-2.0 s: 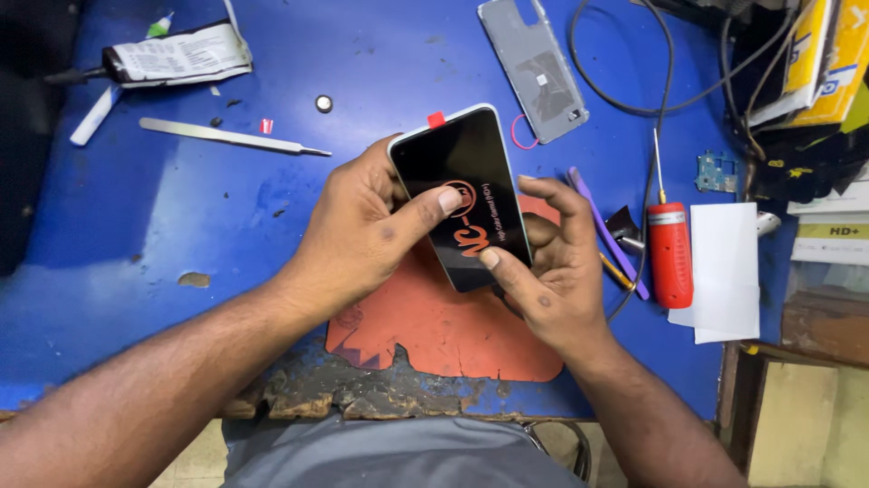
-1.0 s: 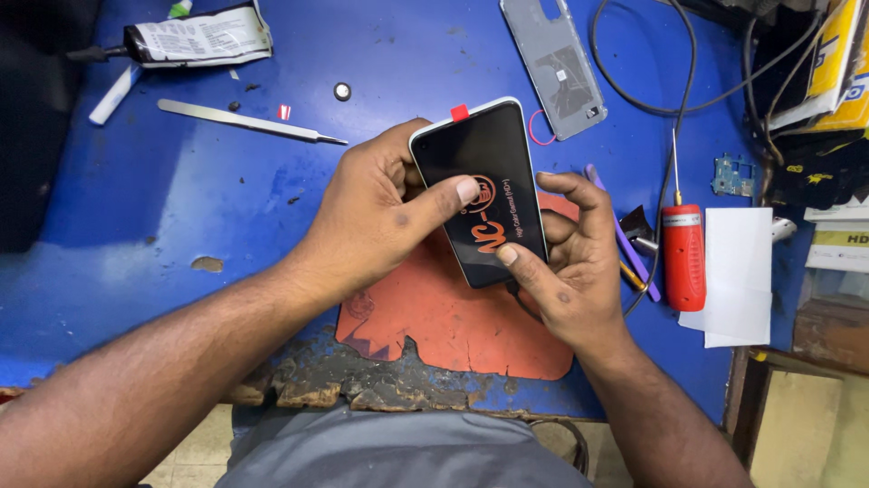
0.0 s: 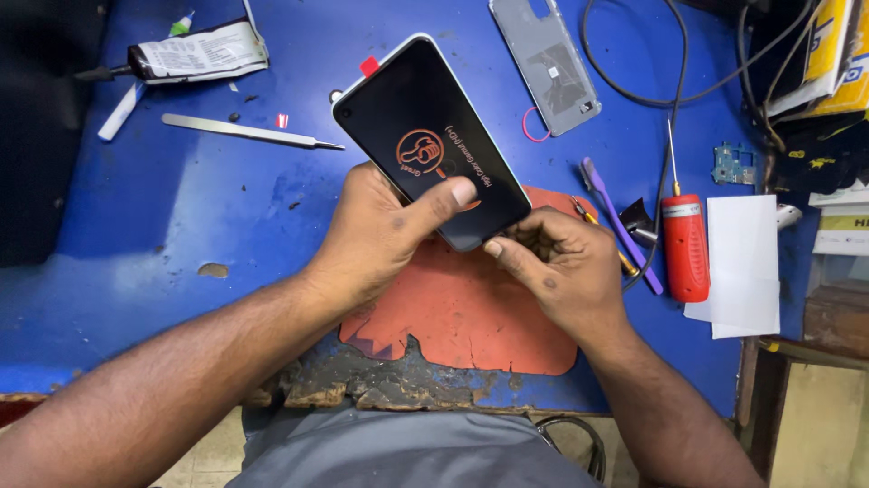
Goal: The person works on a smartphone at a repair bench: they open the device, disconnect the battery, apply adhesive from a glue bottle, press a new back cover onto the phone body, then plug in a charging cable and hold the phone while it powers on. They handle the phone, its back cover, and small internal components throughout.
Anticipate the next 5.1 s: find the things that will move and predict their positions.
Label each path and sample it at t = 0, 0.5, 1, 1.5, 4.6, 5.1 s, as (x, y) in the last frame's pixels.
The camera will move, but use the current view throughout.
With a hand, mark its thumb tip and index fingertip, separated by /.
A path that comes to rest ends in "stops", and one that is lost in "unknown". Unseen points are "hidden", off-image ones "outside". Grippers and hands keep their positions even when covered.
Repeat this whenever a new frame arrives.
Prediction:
smartphone: (432, 142) (426, 138) (385, 105) (409, 122) (533, 103) (530, 121)
left hand: (467, 194)/(474, 191) (469, 200)/(470, 187) (437, 163)/(429, 136) (447, 174)/(441, 139) (491, 187)/(487, 184) (494, 198)/(474, 206)
right hand: (494, 248)/(500, 243) (498, 251)/(500, 247) (511, 243)/(506, 215) (497, 239)/(506, 217) unknown

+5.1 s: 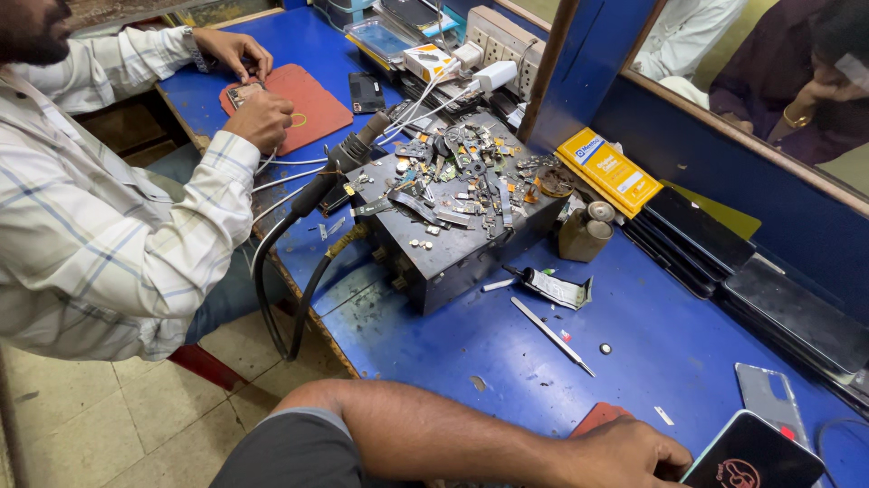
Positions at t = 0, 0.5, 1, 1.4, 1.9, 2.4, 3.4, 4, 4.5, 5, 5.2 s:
smartphone: (750, 458) (743, 483) outside outside outside (707, 487) outside outside outside outside outside
left hand: outside outside outside outside outside (682, 484)/(681, 483) outside (681, 421)/(655, 445) (672, 385)/(686, 426) outside/(699, 479) outside/(678, 468)

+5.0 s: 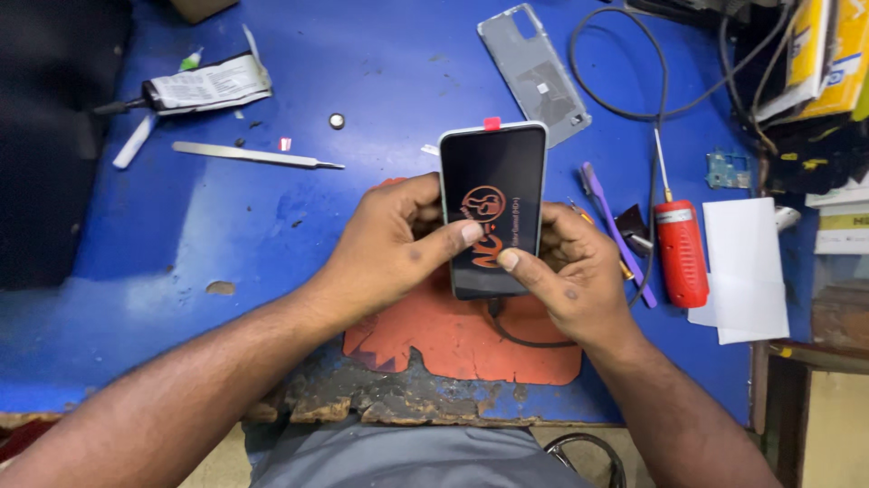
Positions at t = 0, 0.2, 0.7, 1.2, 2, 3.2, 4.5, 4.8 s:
smartphone: (492, 209) (503, 204) (487, 206) (477, 186) (456, 205) (449, 197) (461, 181) (434, 204)
left hand: (479, 229)/(483, 206) (475, 226)/(463, 207) (474, 240)/(481, 204) (466, 226)/(469, 185) (467, 222)/(476, 210) (461, 217)/(470, 209) (488, 246)/(475, 193) (466, 220)/(455, 195)
right hand: (507, 255)/(506, 216) (512, 251)/(510, 213) (504, 255)/(507, 204) (510, 256)/(511, 214) (500, 272)/(525, 183) (488, 282)/(486, 211) (494, 268)/(497, 206) (474, 292)/(472, 229)

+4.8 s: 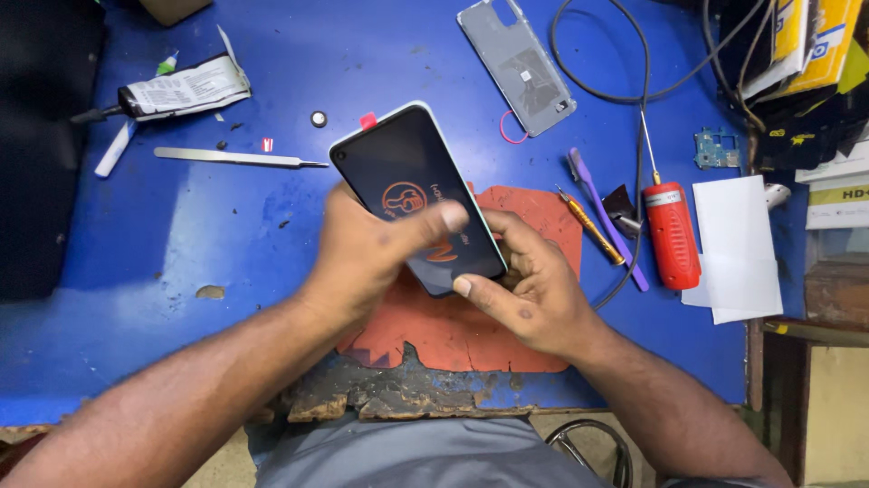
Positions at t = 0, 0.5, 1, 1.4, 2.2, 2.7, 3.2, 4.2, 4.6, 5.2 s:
smartphone: (420, 198) (459, 172) (472, 157) (457, 156) (466, 155) (466, 147) (484, 167) (440, 193) (439, 193) (455, 206)
left hand: (452, 212)/(439, 187) (332, 105)/(378, 109) (472, 230)/(470, 191) (474, 241)/(466, 187) (470, 245)/(466, 189) (469, 239)/(469, 184) (470, 246)/(473, 195) (448, 204)/(447, 176) (449, 204)/(447, 177) (362, 147)/(410, 127)
right hand: (465, 284)/(460, 221) (500, 257)/(498, 191) (505, 239)/(499, 179) (504, 226)/(485, 182) (494, 244)/(489, 190) (489, 252)/(496, 194) (504, 236)/(505, 203) (484, 251)/(506, 181) (487, 250)/(513, 181) (505, 249)/(514, 224)

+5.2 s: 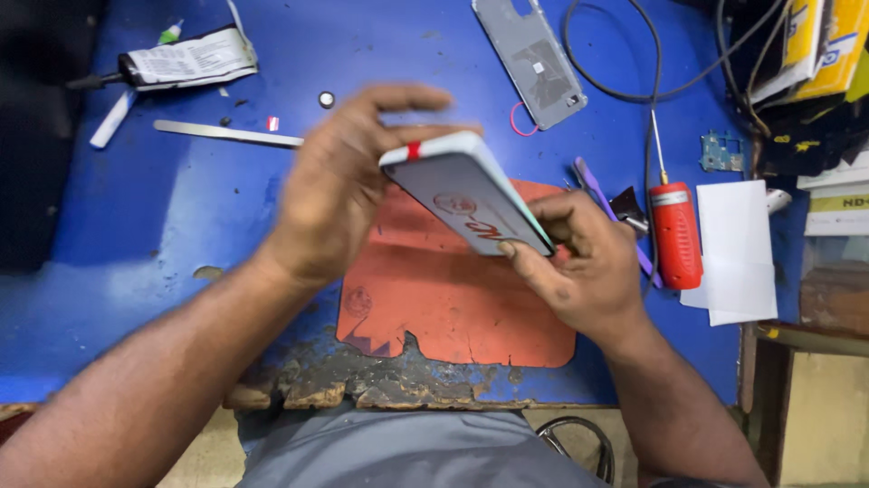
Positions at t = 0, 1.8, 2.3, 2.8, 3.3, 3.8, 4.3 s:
smartphone: (468, 194) (444, 267) stops
black and white glue tube: (187, 61) (374, 92) (528, 231) (563, 231) (553, 259) (532, 258) (534, 260)
black glue tube cap: (84, 83) hidden hidden (464, 223) (434, 179) hidden hidden
left hand: (380, 127)/(426, 111) (288, 120)/(318, 88) (490, 261)/(478, 214) (458, 234)/(454, 216) (436, 157)/(447, 168) (425, 237)/(454, 231) (430, 249)/(458, 244)
right hand: (511, 242)/(522, 217) (557, 206)/(565, 171) (532, 238)/(548, 222) (539, 236)/(541, 206) (545, 260)/(539, 233) (541, 258)/(524, 233) (552, 262)/(524, 239)

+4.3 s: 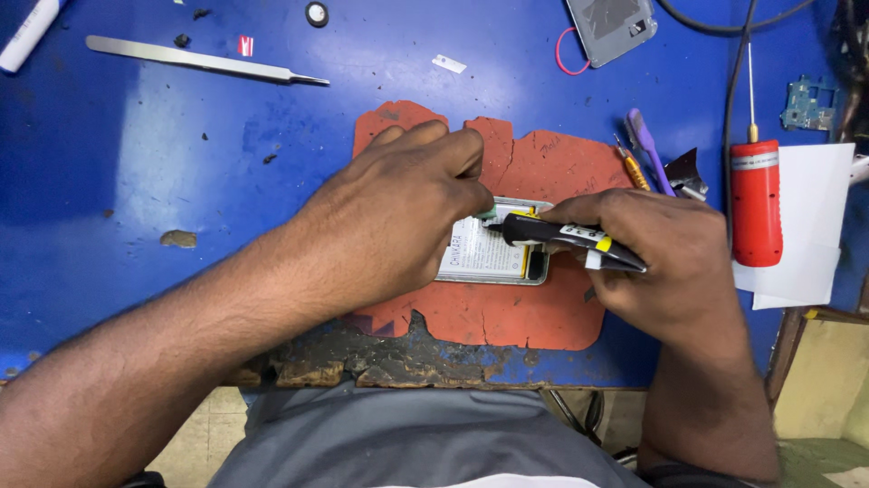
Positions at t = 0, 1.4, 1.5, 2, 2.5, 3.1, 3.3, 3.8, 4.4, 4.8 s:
black and white glue tube: (570, 236) (722, 164) (721, 165) (718, 162) (727, 163) (725, 167) (716, 160) (647, 174) (472, 223) (466, 218)
left hand: (445, 218)/(480, 212) (425, 295)/(472, 223) (422, 301)/(469, 230) (431, 304)/(478, 226) (429, 256)/(464, 194) (436, 259)/(478, 206) (436, 270)/(489, 214) (464, 317)/(489, 235) (472, 330)/(475, 297) (469, 326)/(473, 292)
right hand: (591, 239)/(562, 211) (687, 169)/(709, 156) (688, 170)/(710, 158) (684, 169)/(706, 156) (695, 166)/(714, 158) (696, 168)/(709, 152) (696, 168)/(703, 146) (603, 180)/(642, 154) (479, 232)/(463, 194) (476, 226)/(458, 191)

